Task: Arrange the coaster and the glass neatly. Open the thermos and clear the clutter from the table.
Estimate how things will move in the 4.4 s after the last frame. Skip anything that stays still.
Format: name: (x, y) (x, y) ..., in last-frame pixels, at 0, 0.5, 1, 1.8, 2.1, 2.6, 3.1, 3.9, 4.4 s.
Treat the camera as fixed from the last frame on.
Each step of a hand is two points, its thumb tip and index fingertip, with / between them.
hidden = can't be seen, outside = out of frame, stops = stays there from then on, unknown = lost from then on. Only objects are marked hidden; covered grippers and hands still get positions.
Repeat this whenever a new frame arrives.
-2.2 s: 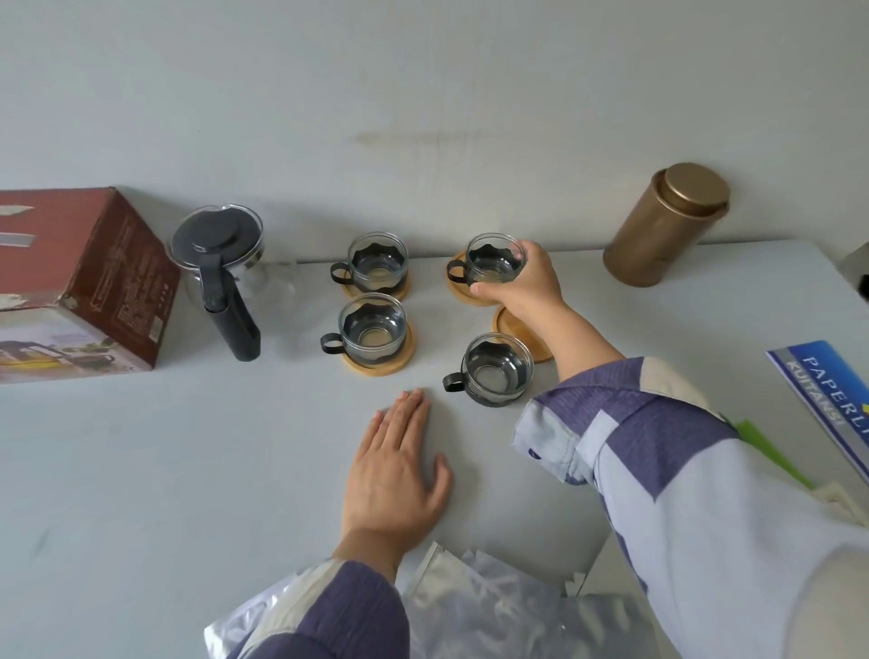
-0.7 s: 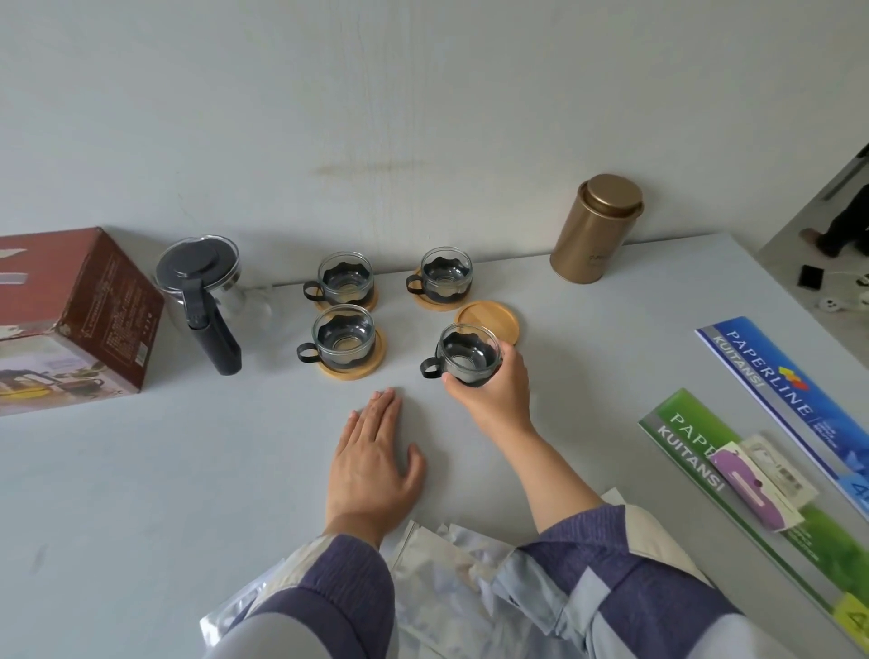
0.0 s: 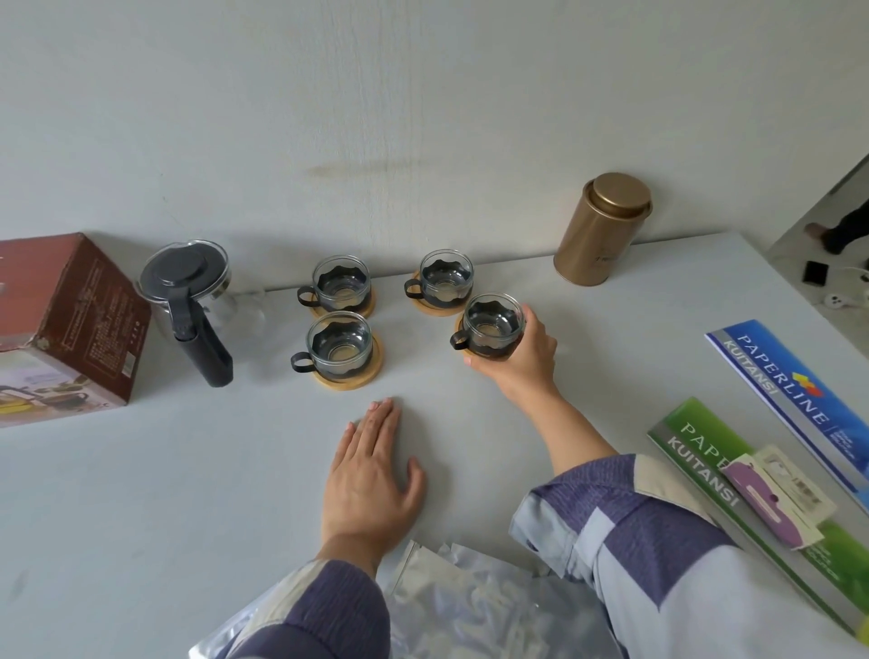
glass cup with black handle: (492, 326) (466, 335) (460, 336) stops
round wooden coaster: (481, 336) (466, 353) (459, 356) stops
gold thermos lid: (621, 193) (621, 193) (621, 193) (621, 193) (621, 193) (608, 194) (607, 193) (645, 301) (623, 314)
left hand: (416, 456)/(394, 402) (415, 458)/(395, 401) (415, 456)/(395, 401) (445, 437)/(444, 385) (573, 332)/(565, 295) (638, 244)/(587, 212) (635, 231)/(583, 201) (637, 237)/(577, 205) (639, 238)/(575, 203)
right hand: (466, 356)/(520, 309) (443, 364)/(498, 319) (435, 364)/(493, 321) (537, 416)/(556, 369) (621, 290)/(628, 255) (606, 197)/(606, 168) (598, 198)/(598, 167) (635, 312)/(650, 292) (605, 339)/(621, 311)

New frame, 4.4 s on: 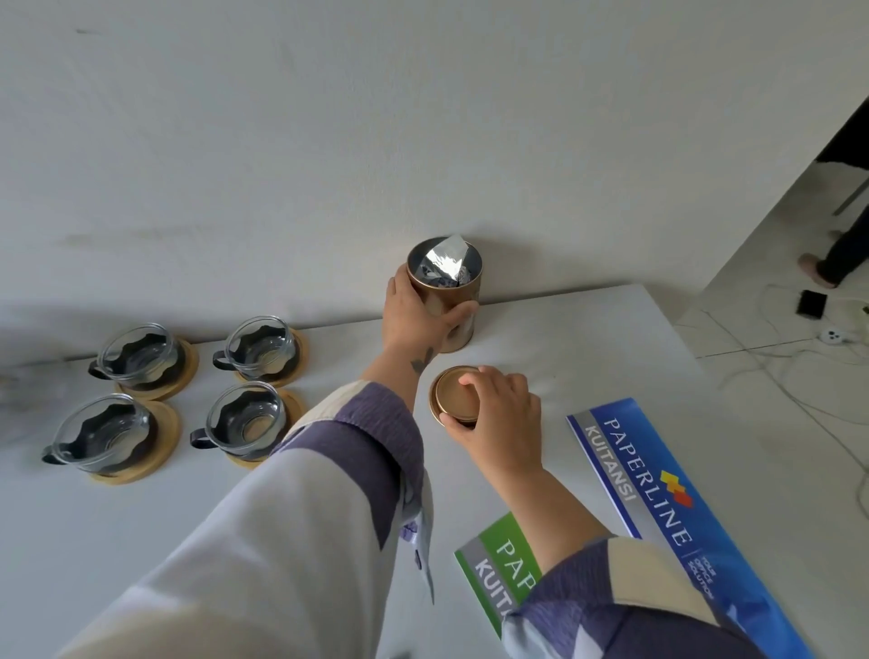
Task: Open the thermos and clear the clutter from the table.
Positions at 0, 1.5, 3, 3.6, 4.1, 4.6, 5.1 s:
left hand: (477, 304)/(415, 262) outside outside outside outside outside outside
right hand: (443, 421)/(467, 387) outside outside outside outside outside outside

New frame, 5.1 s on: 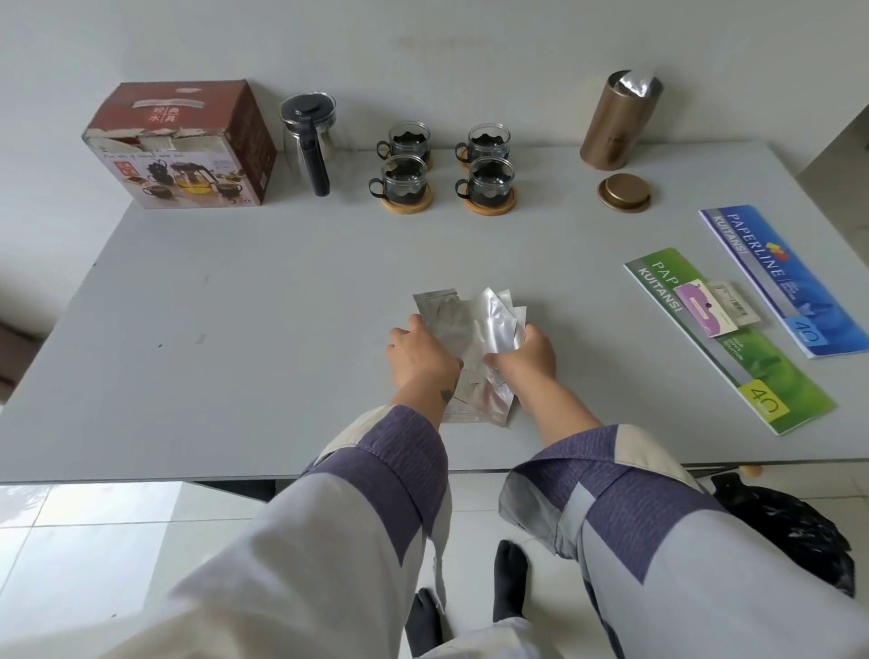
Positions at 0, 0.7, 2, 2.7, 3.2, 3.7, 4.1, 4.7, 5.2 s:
bunch of silver foil packets: (474, 351) (472, 332) outside (753, 558) (753, 558) hidden hidden hidden hidden
green receipt book: (726, 337) (726, 337) (726, 337) (726, 337) (726, 337) (726, 337) (726, 337) (683, 324) (692, 319)
small purple and white package: (716, 306) (716, 306) (716, 306) (716, 306) (716, 306) (716, 306) (716, 306) (693, 304) (700, 299)
left hand: (453, 358)/(421, 329) (448, 330)/(427, 312) outside (827, 560)/(828, 509) outside (822, 369)/(814, 331) (684, 337)/(658, 305) (690, 346)/(649, 293) (692, 345)/(651, 293)
right hand: (486, 353)/(511, 334) (489, 341)/(528, 314) outside outside outside outside (749, 319)/(750, 300) (688, 309)/(723, 295) (698, 308)/(718, 284)

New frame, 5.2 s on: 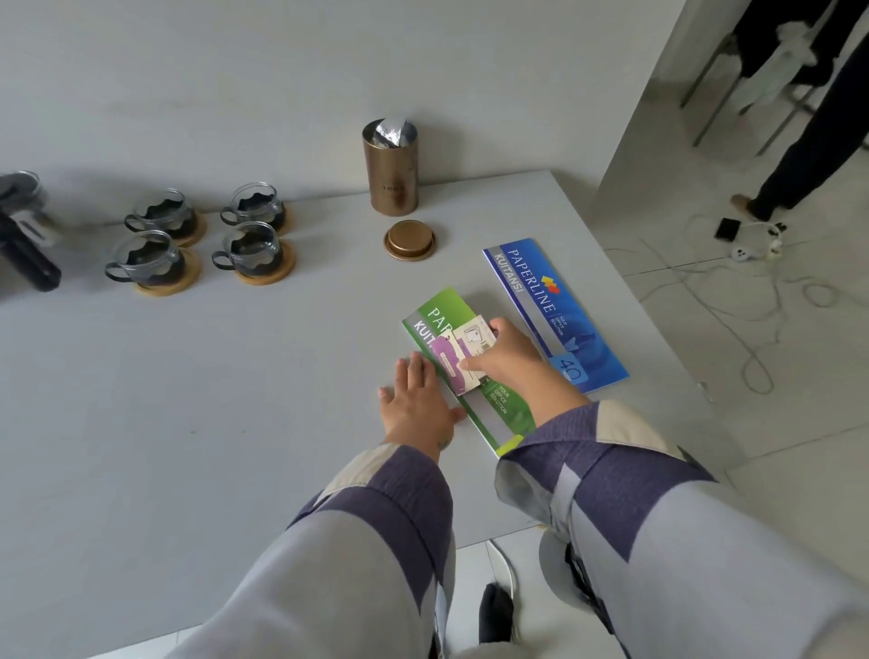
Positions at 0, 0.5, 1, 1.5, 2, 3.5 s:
green receipt book: (471, 370) (540, 314) (536, 307) (535, 311) (549, 278) (491, 233)
blue receipt book: (554, 315) (554, 315) (554, 315) (536, 363) (556, 305) hidden
small purple and white package: (464, 353) (532, 276) (529, 282) (521, 280) (535, 249) (487, 195)
left hand: (461, 403)/(422, 351) (500, 339)/(472, 282) (511, 337)/(484, 270) (513, 338)/(485, 270) (503, 305)/(476, 246) (486, 287)/(474, 225)
right hand: (462, 364)/(486, 331) (529, 283)/(545, 259) (521, 289)/(550, 283) (522, 286)/(551, 262) (534, 256)/(544, 233) (470, 212)/(497, 191)

